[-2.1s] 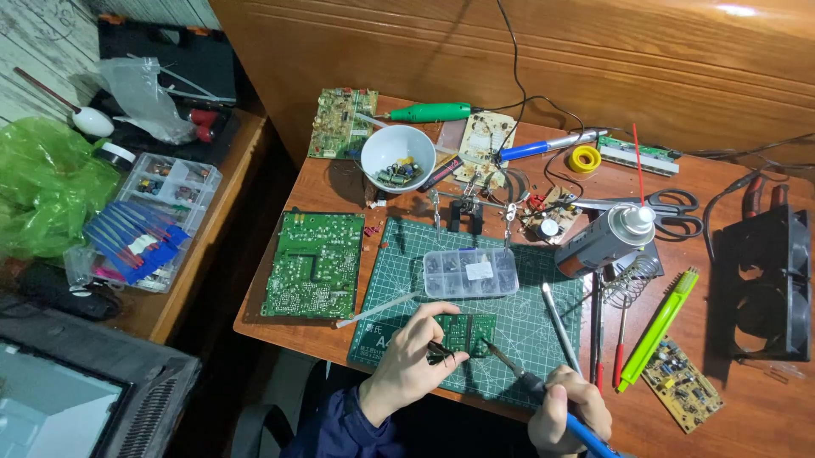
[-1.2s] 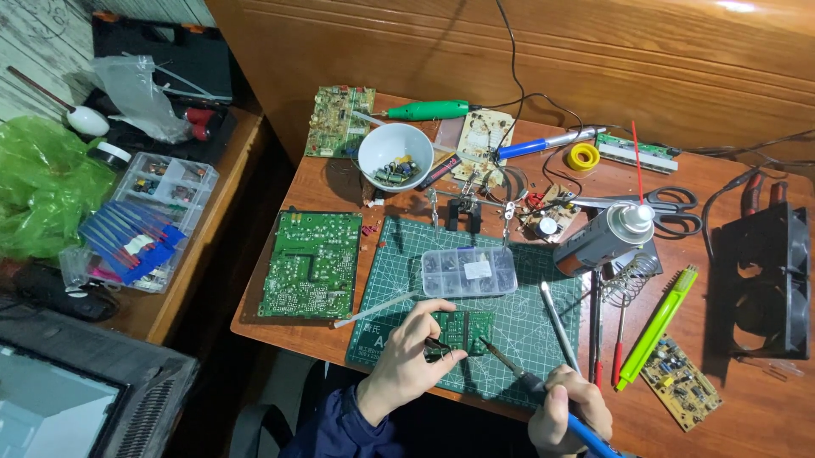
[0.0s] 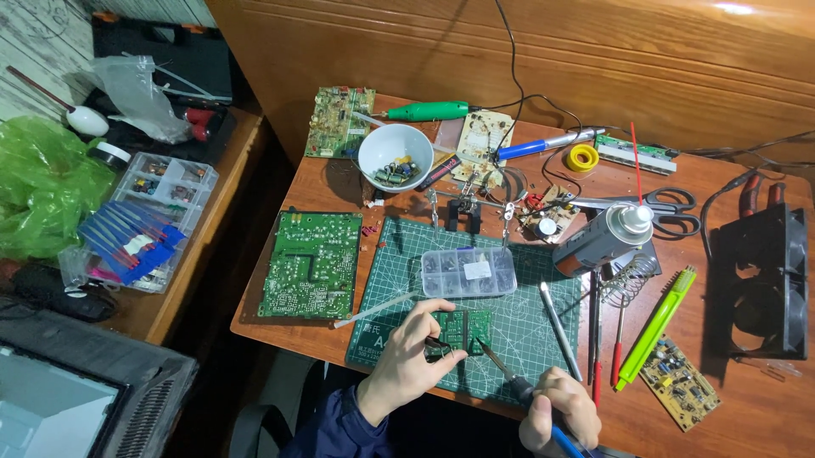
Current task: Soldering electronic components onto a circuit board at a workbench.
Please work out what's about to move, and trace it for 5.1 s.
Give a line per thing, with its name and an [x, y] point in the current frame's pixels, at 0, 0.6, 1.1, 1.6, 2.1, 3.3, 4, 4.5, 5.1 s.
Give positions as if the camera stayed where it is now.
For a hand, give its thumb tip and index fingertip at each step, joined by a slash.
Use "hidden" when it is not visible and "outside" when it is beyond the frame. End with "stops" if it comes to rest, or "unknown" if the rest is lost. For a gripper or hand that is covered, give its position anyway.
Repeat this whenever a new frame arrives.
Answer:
left hand: [462, 356]/[441, 332] [463, 356]/[450, 312] [463, 356]/[449, 312] [463, 356]/[447, 323] [464, 355]/[442, 334] [464, 356]/[443, 326] [462, 354]/[436, 332] [462, 357]/[433, 344] [462, 357]/[446, 328]
right hand: [540, 391]/[536, 403] [537, 394]/[533, 409] [536, 395]/[534, 409] [561, 396]/[553, 404] [554, 387]/[549, 403] [554, 394]/[547, 403] [556, 394]/[550, 405] [547, 390]/[544, 405] [542, 390]/[540, 408]

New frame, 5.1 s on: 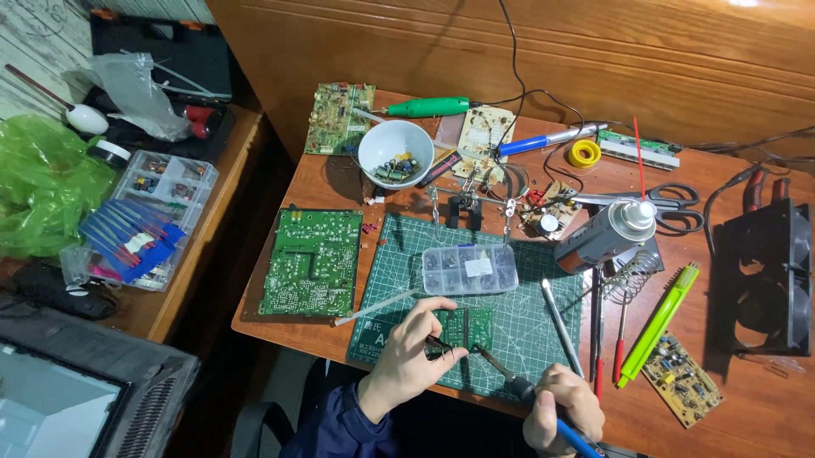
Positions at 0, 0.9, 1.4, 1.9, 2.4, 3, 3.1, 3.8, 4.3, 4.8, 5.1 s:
blue-handled soldering iron: [530, 393] [533, 393] [541, 395] [544, 394] [541, 394] [537, 397] [537, 397] [532, 394] [560, 392] [559, 392] [550, 386]
left hand: [463, 354]/[446, 325] [463, 354]/[450, 308] [463, 354]/[445, 325] [462, 353]/[449, 308] [463, 350]/[433, 336] [464, 351]/[434, 335] [463, 351]/[440, 328] [463, 351]/[450, 308] [465, 349]/[433, 336] stops
right hand: [543, 387]/[541, 405] [548, 389]/[544, 406] [563, 389]/[554, 404] [566, 389]/[557, 404] [560, 388]/[554, 403] [553, 389]/[548, 407] [553, 388]/[547, 406] [544, 387]/[541, 403] [590, 399]/[589, 406] [584, 396]/[598, 387] [567, 388]/[562, 384]

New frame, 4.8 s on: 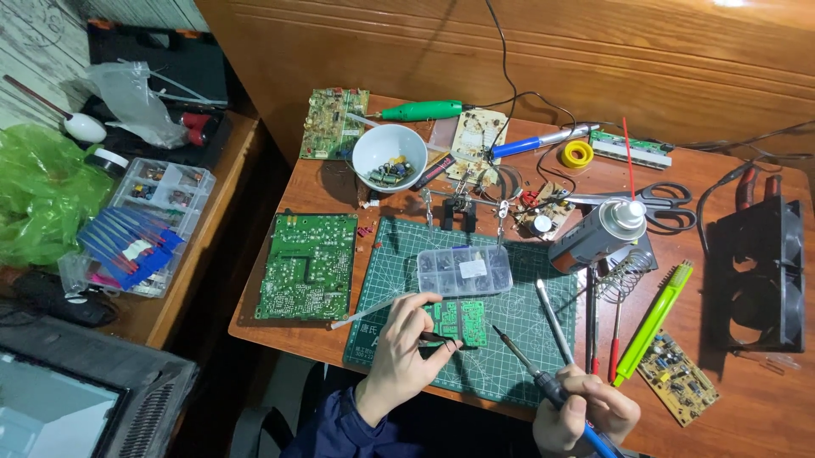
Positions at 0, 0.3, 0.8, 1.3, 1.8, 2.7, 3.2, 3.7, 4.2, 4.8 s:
blue-handled soldering iron: [553, 391] [545, 385] [531, 385] [529, 383] [530, 383] [534, 384] [534, 387] [519, 389] stops
black tweezers: [434, 337] [435, 343] stops
right hand: [578, 395]/[591, 386] [562, 387]/[556, 383] [545, 381]/[539, 389] [541, 375]/[533, 386] [543, 377]/[534, 389] [550, 377]/[536, 383] [552, 382]/[539, 388] [533, 388]/[526, 395] stops

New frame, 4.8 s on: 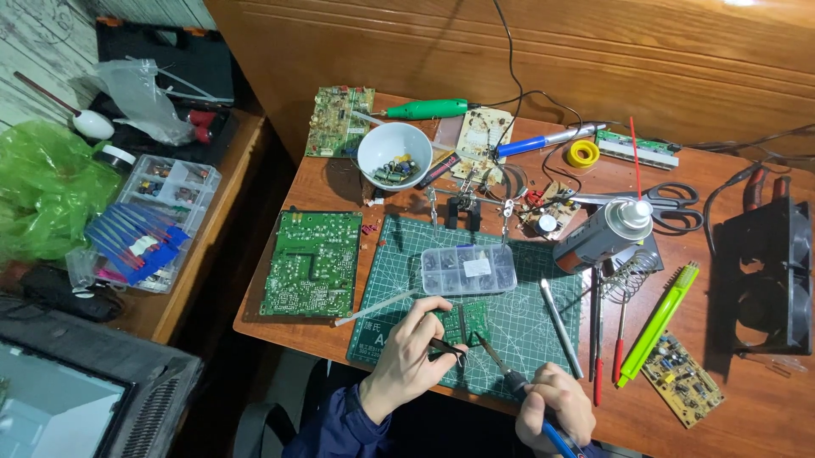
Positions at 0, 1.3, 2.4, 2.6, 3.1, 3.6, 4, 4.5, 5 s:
blue-handled soldering iron: [522, 387] [525, 387] [526, 384] [529, 385] [533, 384] [542, 385] [544, 385] [553, 383] [563, 382]
black tweezers: [443, 346] [442, 345] [442, 345] [443, 345] [442, 344] [441, 342] [440, 342] [434, 369] [479, 367]
left hand: [457, 348]/[432, 344] [459, 348]/[432, 344] [459, 346]/[433, 344] [459, 348]/[433, 344] [460, 345]/[432, 344] [460, 340]/[431, 341] [459, 343]/[431, 340] [461, 374]/[422, 362] [487, 372]/[481, 364]
right hand: [534, 387]/[527, 396] [537, 384]/[531, 395] [538, 384]/[532, 389] [543, 386]/[536, 390] [548, 382]/[539, 387] [560, 384]/[551, 389] [562, 385]/[553, 388] [582, 395]/[570, 386] [591, 408]/[583, 377]

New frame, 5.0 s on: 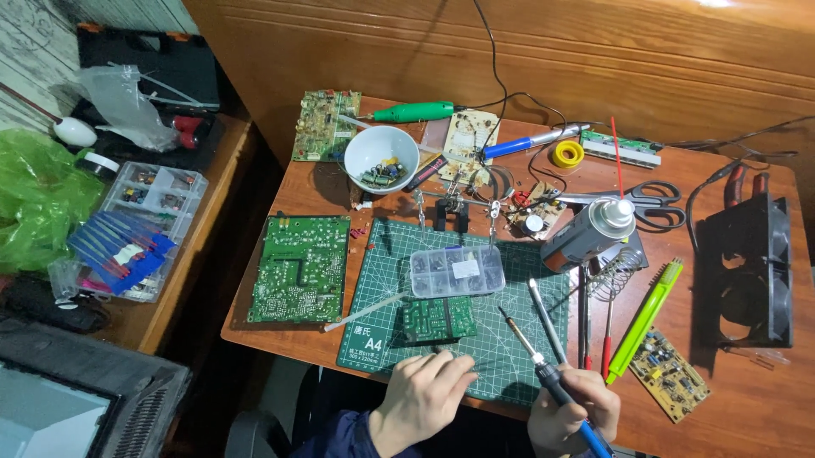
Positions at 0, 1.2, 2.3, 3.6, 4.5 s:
blue-handled soldering iron: [551, 382] [560, 368] [554, 371] stops
black tweezers: [469, 369] [428, 330] [432, 331] [427, 332] [447, 351]
left hand: [477, 374]/[471, 366] [426, 337]/[423, 330] [438, 340]/[430, 332] [438, 334]/[425, 330] [446, 356]/[442, 349]
right hand: [579, 407]/[571, 376] [563, 386]/[574, 367] stops

